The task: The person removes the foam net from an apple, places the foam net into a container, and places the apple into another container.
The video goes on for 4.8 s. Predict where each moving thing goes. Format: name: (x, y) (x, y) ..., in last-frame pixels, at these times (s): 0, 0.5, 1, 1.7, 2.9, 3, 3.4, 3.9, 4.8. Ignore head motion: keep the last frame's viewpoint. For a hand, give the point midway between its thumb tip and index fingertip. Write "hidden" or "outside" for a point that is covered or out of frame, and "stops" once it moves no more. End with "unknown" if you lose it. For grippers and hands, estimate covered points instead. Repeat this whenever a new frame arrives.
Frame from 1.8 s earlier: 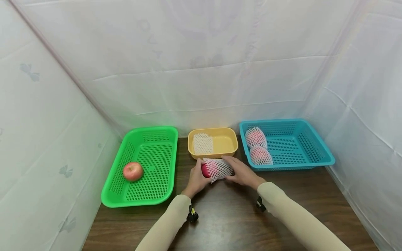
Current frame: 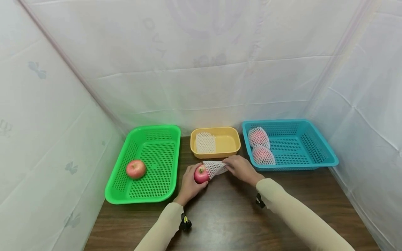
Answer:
white foam net: (215, 168) (215, 166) (216, 163) (218, 157) (215, 136) (215, 135) (218, 135) (221, 137) (222, 138)
right hand: (219, 165) (219, 163) (219, 159) (217, 152) (216, 140) (216, 139) (218, 138) (220, 140) (223, 144)

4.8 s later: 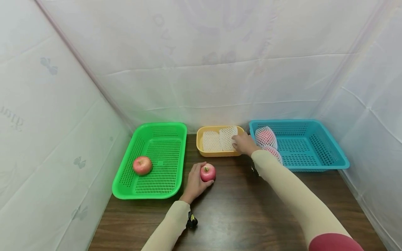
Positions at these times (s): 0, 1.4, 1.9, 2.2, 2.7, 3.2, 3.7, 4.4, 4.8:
red apple: (208, 172) (208, 172) (209, 172) (210, 172) (210, 172) (210, 171) (210, 168) (208, 164) (204, 158)
left hand: (205, 172) (205, 172) (205, 173) (205, 173) (206, 174) (205, 171) (206, 167) (205, 164) (201, 159)
right hand: (229, 143) (222, 144) (222, 145) (222, 145) (220, 147) (218, 154) (218, 160) (212, 164) (208, 165)

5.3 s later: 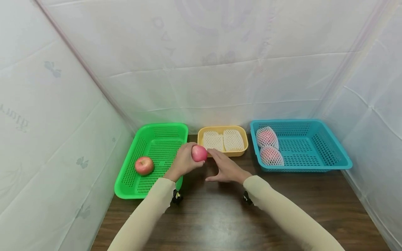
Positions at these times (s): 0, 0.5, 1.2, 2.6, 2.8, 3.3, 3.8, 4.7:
red apple: (199, 153) (188, 148) (173, 146) (163, 148) (162, 148) (162, 150) (164, 152) (166, 158)
left hand: (196, 153) (184, 147) (170, 144) (161, 146) (160, 147) (158, 149) (161, 151) (162, 156)
right hand: (201, 165) (195, 166) (186, 166) (176, 166) stops

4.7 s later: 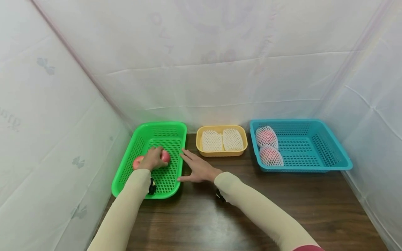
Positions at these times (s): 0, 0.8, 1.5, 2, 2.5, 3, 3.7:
left hand: (160, 156) (162, 155) (163, 154) (162, 151) (166, 143) (174, 137) (186, 140)

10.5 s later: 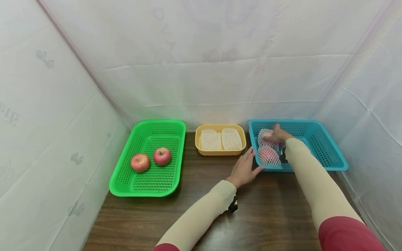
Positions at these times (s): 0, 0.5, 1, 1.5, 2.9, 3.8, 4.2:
apple wrapped in foam net: (268, 137) (268, 137) (269, 136) (273, 133) (278, 123) (276, 127) (275, 129)
right hand: (264, 133) (264, 134) (265, 133) (270, 130) (274, 123) (272, 129) (271, 130)

